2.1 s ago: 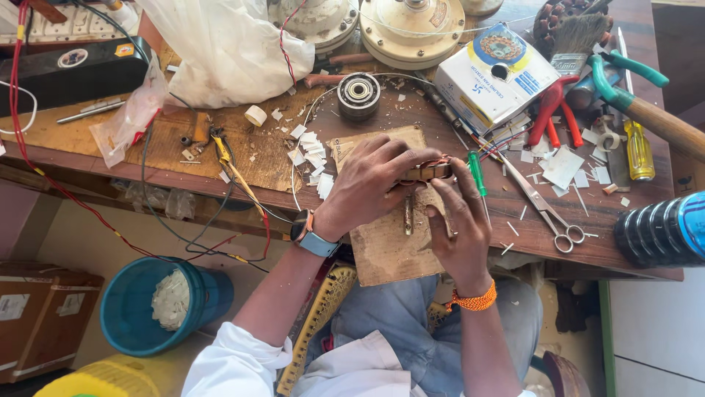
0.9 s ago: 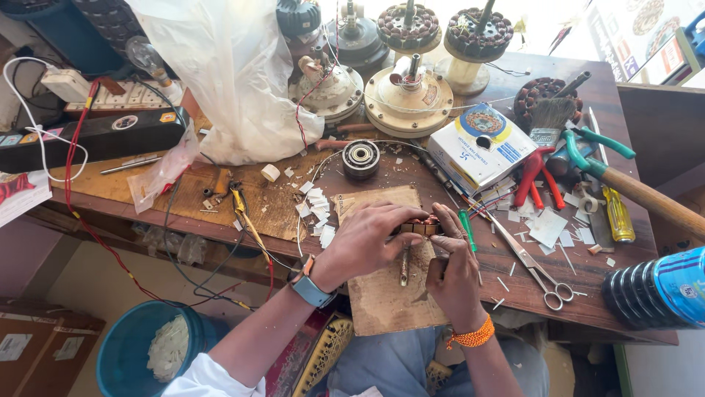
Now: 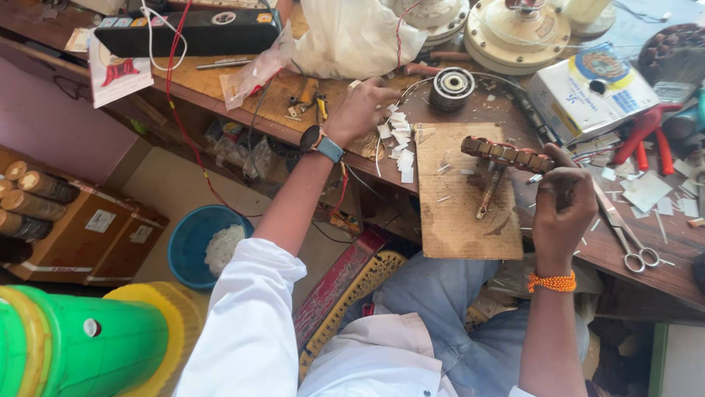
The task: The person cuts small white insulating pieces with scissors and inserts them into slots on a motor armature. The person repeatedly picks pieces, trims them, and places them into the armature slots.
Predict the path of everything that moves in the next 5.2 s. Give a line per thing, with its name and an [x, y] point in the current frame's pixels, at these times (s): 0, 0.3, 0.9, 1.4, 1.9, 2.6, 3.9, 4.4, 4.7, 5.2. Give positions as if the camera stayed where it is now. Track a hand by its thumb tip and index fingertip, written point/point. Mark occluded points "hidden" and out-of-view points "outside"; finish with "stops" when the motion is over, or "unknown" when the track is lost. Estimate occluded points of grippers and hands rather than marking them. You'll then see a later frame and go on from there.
copper-wound motor armature with shaft: [506, 157] [517, 163] [522, 184] stops
steel scissors: [613, 216] [613, 216] [606, 237] [602, 313] [510, 338] [527, 342] [570, 339] [568, 337] [595, 343] [498, 324]
small white insulating piece: hidden hidden [429, 131] [525, 249] [556, 293] [567, 299] hidden hidden hidden [522, 277]
left hand: [400, 108]/[415, 89] [403, 94]/[403, 85] [433, 136]/[435, 127] [525, 241]/[527, 238] [555, 285]/[552, 284] [567, 287]/[564, 287] [538, 336]/[540, 329] [535, 340]/[537, 334] [559, 336]/[577, 326] [523, 269]/[524, 267]
right hand: [546, 179]/[549, 175] [562, 191]/[556, 184] [634, 269]/[647, 253] [582, 332]/[594, 299] outside/[488, 348] outside/[526, 393] [524, 339]/[527, 327] [512, 329]/[527, 321] [538, 334]/[550, 332] [486, 369]/[473, 339]

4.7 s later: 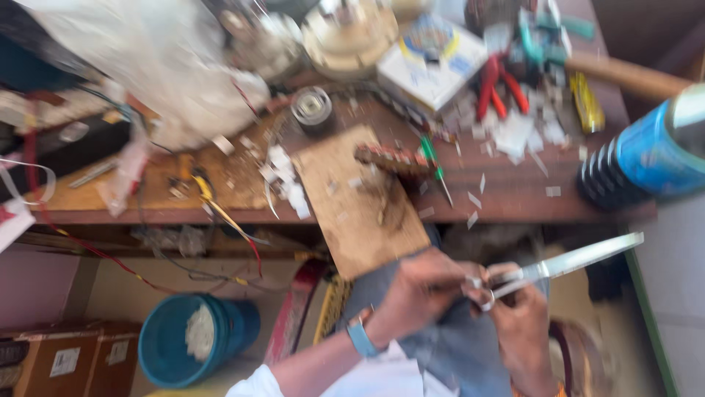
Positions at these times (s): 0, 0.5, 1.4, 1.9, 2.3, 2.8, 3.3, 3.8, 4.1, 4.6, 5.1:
copper-wound motor armature with shaft: [392, 161] [392, 161] [392, 161] [392, 161] [392, 161] [392, 161] [392, 161] [392, 161] [392, 161] [382, 164] [351, 170]
steel scissors: [533, 273] [441, 294] [447, 299] [490, 271] [447, 297] [450, 298] [548, 244] [510, 179] stops
small white insulating piece: hidden [421, 249] [434, 252] [439, 249] [435, 249] [439, 255] [384, 222] [380, 255] [417, 266] [508, 291] [466, 271]
left hand: [467, 292]/[475, 277] [418, 242]/[421, 239] [430, 241]/[433, 243] [434, 244]/[434, 235] [424, 244]/[430, 242] [435, 251]/[438, 253] [376, 223]/[381, 223] [373, 258]/[376, 247] [408, 272]/[406, 263] [375, 195]/[371, 146] [335, 193]/[334, 158]
right hand: [471, 291]/[483, 284] [430, 348]/[419, 321] [439, 364]/[432, 339] [458, 336]/[446, 297] [428, 365]/[419, 315] [445, 354]/[427, 325] [537, 285]/[530, 256] [436, 254]/[434, 226] [426, 271]/[430, 264] [509, 295]/[518, 290] [469, 274]/[478, 272]

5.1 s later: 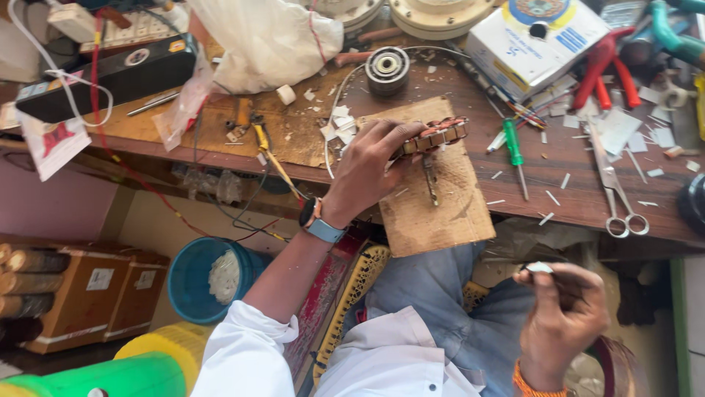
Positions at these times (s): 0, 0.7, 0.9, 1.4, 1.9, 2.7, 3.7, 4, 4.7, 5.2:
small white insulating piece: [539, 267] [513, 229] [514, 229] [475, 250] [444, 238] hidden [454, 249] [448, 247] [434, 244] [441, 250]
left hand: [412, 161]/[421, 122] [429, 175]/[421, 112] [423, 159]/[413, 109] [474, 252]/[477, 246] [446, 239]/[441, 236] [466, 240]/[479, 228] [453, 251]/[453, 248] [446, 250]/[442, 243] [434, 258]/[437, 234] [440, 265]/[436, 251]
right hand: [542, 270]/[554, 270] [522, 234]/[529, 230] [522, 233]/[529, 235] [479, 257]/[490, 251] [458, 240]/[464, 231] [484, 238]/[492, 225] [455, 251]/[470, 248] [455, 253]/[461, 245] [442, 247]/[446, 239] [450, 258]/[446, 257]

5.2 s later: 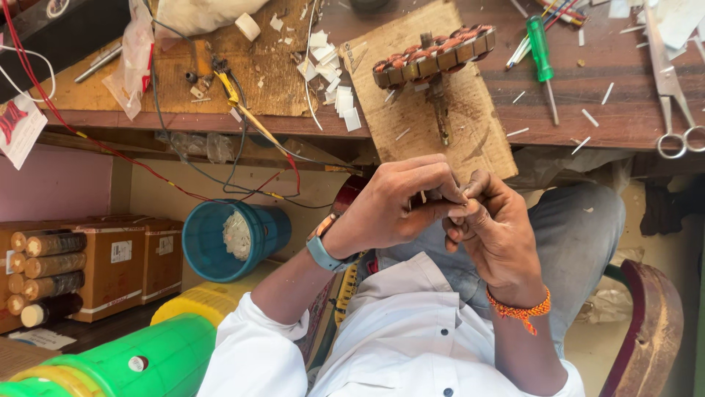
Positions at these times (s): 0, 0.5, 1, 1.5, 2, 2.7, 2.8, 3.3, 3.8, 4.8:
copper-wound motor armature with shaft: [434, 60] [440, 58] [444, 46] [445, 66] [443, 62] [454, 53] [453, 51] [447, 39] [454, 51] [454, 61]
small white insulating piece: [464, 198] [549, 197] [496, 58] [469, 54] [442, 46] [408, 164] [408, 164] [392, 172] [561, 121] [439, 50]
left hand: [463, 215]/[458, 200] [451, 86]/[451, 5] [470, 70]/outside [458, 81]/[474, 21] [457, 69]/[465, 15] [460, 68]/[463, 17] [461, 62]/[464, 8] [453, 35]/outside [460, 57]/[455, 3] [454, 77]/[466, 22]
right hand: [474, 202]/[468, 201] [547, 192]/[547, 185] [521, 48]/[547, 38] [511, 48]/[509, 45] [491, 42]/[484, 37] [521, 80]/[532, 75] [553, 88]/[562, 88] [448, 179]/[441, 157] [597, 122]/[597, 98] [505, 48]/[510, 45]

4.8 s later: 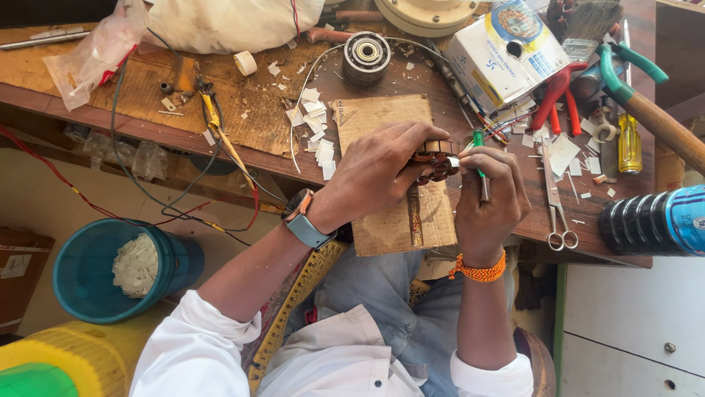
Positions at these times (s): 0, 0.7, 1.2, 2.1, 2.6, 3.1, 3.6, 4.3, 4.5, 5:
copper-wound motor armature with shaft: [428, 158] [430, 158] [424, 159] [437, 160] [454, 162] [461, 160] [468, 160] [442, 186] [437, 197] [430, 202]
small white insulating piece: [454, 161] [451, 161] [449, 163] [460, 159] [464, 169] [466, 165] [464, 169] [446, 204] [453, 219] [454, 214]
left hand: [426, 169]/[444, 134] [428, 170]/[444, 137] [436, 165]/[442, 141] [449, 171]/[450, 149] [451, 174]/[454, 157] [451, 173]/[454, 151] [454, 174]/[455, 157] [448, 206]/[451, 174] [437, 220]/[450, 174] [431, 218]/[424, 182]
right hand: [464, 158]/[470, 158] [462, 158]/[465, 154] [456, 167]/[461, 161] [473, 176]/[463, 163] [487, 179]/[478, 167] [489, 173]/[480, 163] [489, 177]/[482, 168] [444, 194]/[468, 169] [440, 212]/[461, 179] [433, 217]/[448, 184]

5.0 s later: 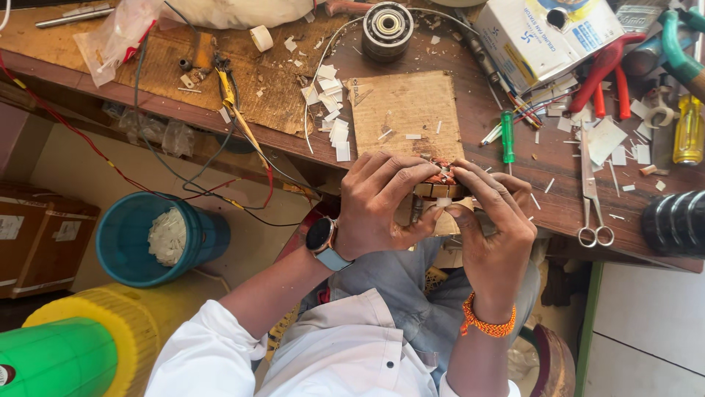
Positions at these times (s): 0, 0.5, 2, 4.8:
copper-wound motor armature with shaft: [438, 187] [431, 181] [407, 169] [418, 107]
left hand: [438, 205]/[431, 166] [442, 204]/[427, 174] [420, 203]/[426, 183] [302, 134]/[297, 122]
right hand: [441, 203]/[459, 169] [439, 200]/[456, 178] [423, 190]/[445, 165] [581, 233]/[576, 235]

